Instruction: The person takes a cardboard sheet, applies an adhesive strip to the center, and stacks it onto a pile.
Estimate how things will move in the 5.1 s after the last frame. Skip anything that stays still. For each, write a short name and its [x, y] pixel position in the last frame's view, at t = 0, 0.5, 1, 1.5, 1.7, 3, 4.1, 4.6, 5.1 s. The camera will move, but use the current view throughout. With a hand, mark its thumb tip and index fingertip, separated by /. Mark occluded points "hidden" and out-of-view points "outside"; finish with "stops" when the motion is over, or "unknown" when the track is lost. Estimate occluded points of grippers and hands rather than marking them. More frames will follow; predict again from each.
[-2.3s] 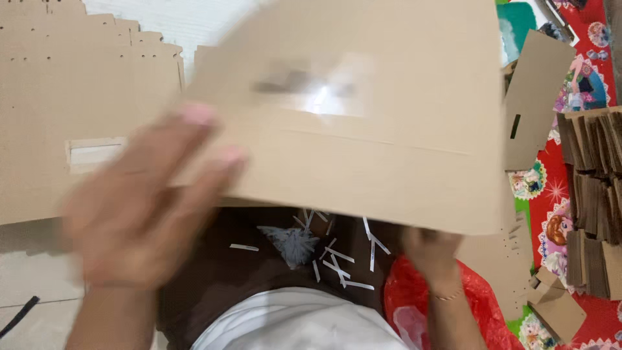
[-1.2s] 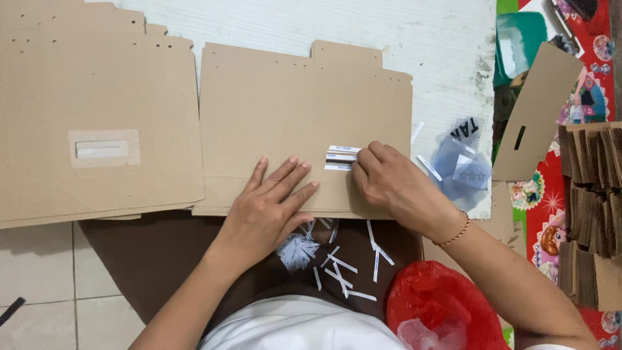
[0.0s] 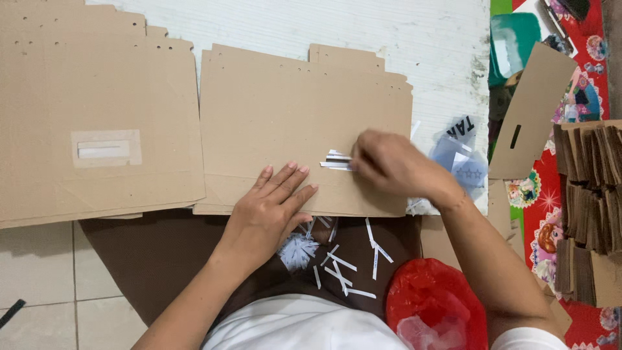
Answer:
brown cardboard sheet with slot: [304, 134] [304, 134] [304, 134] [304, 134] [304, 134] [304, 134] [304, 134] [333, 132] [331, 108]
clear plastic film piece: hidden hidden [457, 189] [422, 206] [404, 210] [378, 207] [361, 168] hidden hidden
white tape backing strip: [335, 166] [335, 166] [335, 166] [335, 166] [341, 167] [348, 170] [335, 166] stops
white tape backing strip: [340, 154] [426, 207] hidden hidden hidden hidden hidden hidden hidden
left hand: [312, 220]/[313, 190] [311, 215]/[315, 188] [312, 214]/[318, 190] [340, 205]/[336, 172] [341, 209]/[338, 169] [343, 177]/[335, 172] [311, 223]/[304, 172] [271, 189]/[300, 167] [270, 175]/[306, 157]
right hand: [356, 164]/[362, 163] [406, 214]/[403, 212] [457, 195]/[462, 184] [428, 226]/[433, 212] [417, 227]/[420, 211] [390, 216]/[402, 187] [370, 173]/[369, 170] [499, 182]/[507, 184] [497, 190]/[498, 191]

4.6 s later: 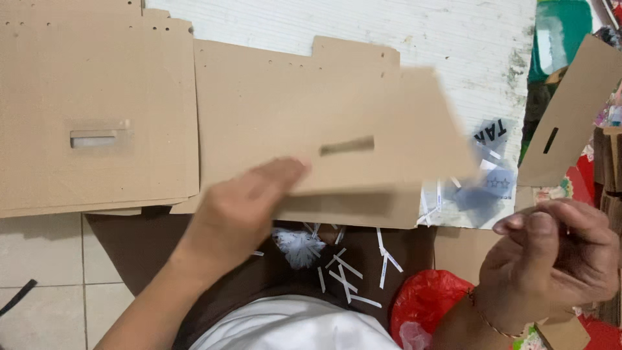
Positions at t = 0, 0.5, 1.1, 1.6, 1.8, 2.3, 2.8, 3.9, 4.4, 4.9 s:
brown cardboard sheet with slot: [345, 136] [344, 110] [310, 137] [310, 137] [310, 137] [310, 137] [310, 137] [310, 137] [301, 102] [76, 59]
clear plastic film piece: hidden hidden [355, 178] [348, 174] [351, 171] [350, 172] [351, 172] [355, 172] [228, 133] [45, 77]
white tape backing strip: [346, 171] [346, 171] [346, 171] [346, 171] [346, 171] [346, 171] [346, 171] [346, 171] [217, 131] [34, 76]
left hand: [273, 197]/[305, 176] [272, 183]/[311, 168] [326, 222]/[317, 192] [332, 227]/[321, 187] [333, 223]/[321, 187] [339, 224]/[331, 174] [336, 223]/[329, 178] [332, 233]/[326, 171] [223, 161]/[240, 137] [3, 199]/[36, 141]
right hand: [533, 209]/[542, 213] [530, 220]/[531, 219] [367, 181]/[364, 176] [355, 173]/[354, 171] [355, 171]/[353, 171] [355, 172]/[354, 171] [358, 172]/[364, 167] [401, 206]/[412, 163] [528, 250]/[521, 202] [383, 184]/[373, 176]

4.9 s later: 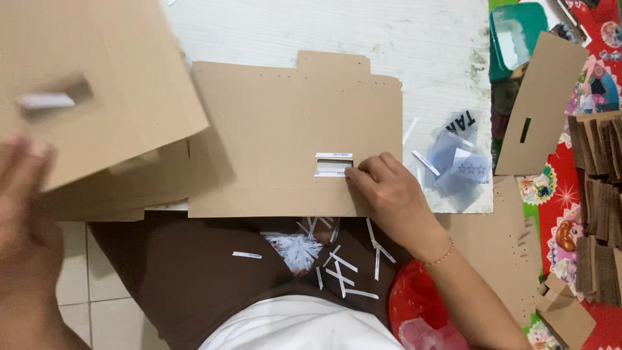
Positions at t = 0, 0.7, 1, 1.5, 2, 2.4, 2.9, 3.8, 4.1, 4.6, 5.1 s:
brown cardboard sheet with slot: [83, 83] [107, 131] stops
clear plastic film piece: [56, 99] [105, 144] stops
clear plastic film piece: hidden hidden hidden hidden hidden [454, 192] [442, 201] [338, 169] [338, 168] stops
white tape backing strip: [46, 100] [99, 148] stops
white tape backing strip: [334, 156] [334, 156] [334, 156] [330, 159] [380, 255] hidden hidden hidden hidden hidden hidden
left hand: [19, 207]/[48, 154] [294, 217]/[295, 191] [289, 218]/[294, 192] [286, 221]/[294, 194] [294, 219]/[300, 194] [294, 217]/[300, 192] [328, 233]/[324, 201] [301, 184]/[304, 177] [302, 186]/[305, 178] [303, 187]/[305, 176] [302, 186]/[312, 174]
right hand: [362, 175]/[352, 168] [349, 181]/[352, 190] [335, 215]/[333, 215] [346, 163]/[349, 162] [366, 262]/[364, 255] [453, 202]/[465, 189] [444, 213]/[453, 199] [350, 169]/[345, 165] [352, 170]/[347, 164] [345, 171]/[340, 166] [343, 171]/[340, 165]

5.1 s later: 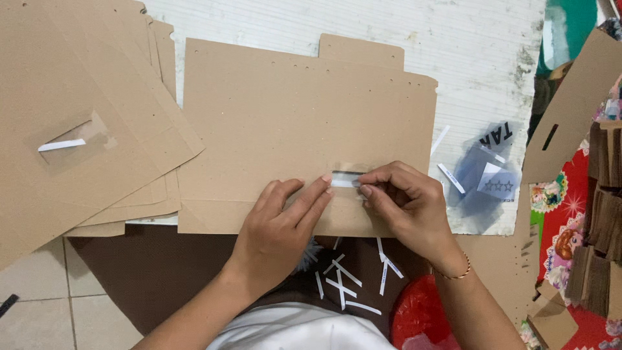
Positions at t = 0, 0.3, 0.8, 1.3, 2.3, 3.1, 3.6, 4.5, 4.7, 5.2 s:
brown cardboard sheet with slot: [307, 143] [307, 143] [307, 143] [307, 143] [307, 143] [120, 62] [66, 101] [65, 124] [66, 132] [48, 121]
clear plastic film piece: [350, 181] [352, 181] [352, 181] [352, 181] [352, 181] outside [108, 124] [101, 145] [99, 147] hidden
white tape backing strip: hidden hidden hidden hidden hidden [354, 195] [354, 195] [327, 313] hidden hidden
left hand: [313, 204]/[327, 193] [311, 206]/[327, 193] [313, 208]/[323, 192] [306, 250]/[321, 199] [299, 249]/[311, 207] [104, 185]/[106, 150] [28, 194]/[69, 162] [293, 235]/[299, 212] [263, 188]/[261, 150] [120, 173]/[126, 124]
right hand: [362, 188]/[359, 182] [388, 172]/[393, 167] [357, 220]/[370, 167] [404, 223]/[406, 184] [461, 212]/[441, 180] [486, 215]/[463, 182] [410, 213]/[405, 203] [363, 278]/[354, 277] [343, 326]/[322, 302] [385, 181]/[383, 176]

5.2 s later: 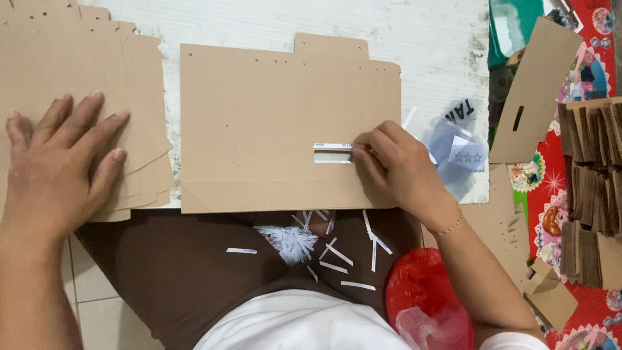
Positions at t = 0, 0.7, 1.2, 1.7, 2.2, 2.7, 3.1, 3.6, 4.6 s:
clear plastic film piece: hidden hidden [455, 188] [449, 191] [339, 202] [332, 159] [329, 152] stops
white tape backing strip: [334, 146] [334, 244] hidden hidden hidden hidden hidden hidden hidden
left hand: [127, 161]/[131, 118] [274, 203]/[275, 172] [273, 201]/[272, 173] [287, 203]/[285, 177] [317, 205]/[318, 207] [293, 181]/[299, 168] [289, 182]/[312, 164] [297, 189]/[314, 167] [223, 169]/[164, 139]
right hand: [360, 150]/[357, 146] [337, 275]/[319, 275] [450, 197]/[463, 182] [452, 201]/[461, 191] [357, 205]/[370, 189] [353, 158]/[350, 152] [348, 156]/[344, 151] [348, 156]/[348, 151] [369, 184]/[386, 145]

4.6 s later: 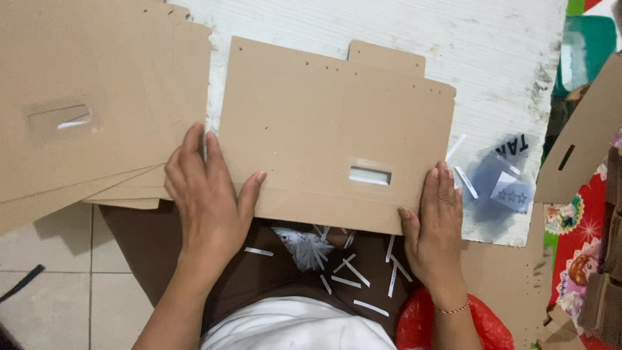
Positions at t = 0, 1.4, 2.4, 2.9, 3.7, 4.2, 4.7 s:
brown cardboard sheet with slot: [333, 139] [112, 112] [123, 120] stops
clear plastic film piece: [370, 176] [91, 154] [91, 155] [91, 155] hidden hidden hidden
white tape backing strip: hidden [372, 165] [372, 165] [372, 166] [410, 247] hidden hidden
left hand: [259, 172]/[206, 134] [119, 155]/[81, 129] [282, 198]/[247, 144] [282, 199]/[249, 145] [282, 203]/[253, 150] [277, 201]/[249, 148] [275, 197]/[247, 145]
right hand: [405, 209]/[431, 172] [397, 191]/[389, 184] [396, 193]/[396, 207] [385, 177]/[392, 173] [382, 293]/[385, 295] [488, 230]/[498, 223] [489, 232]/[501, 222]

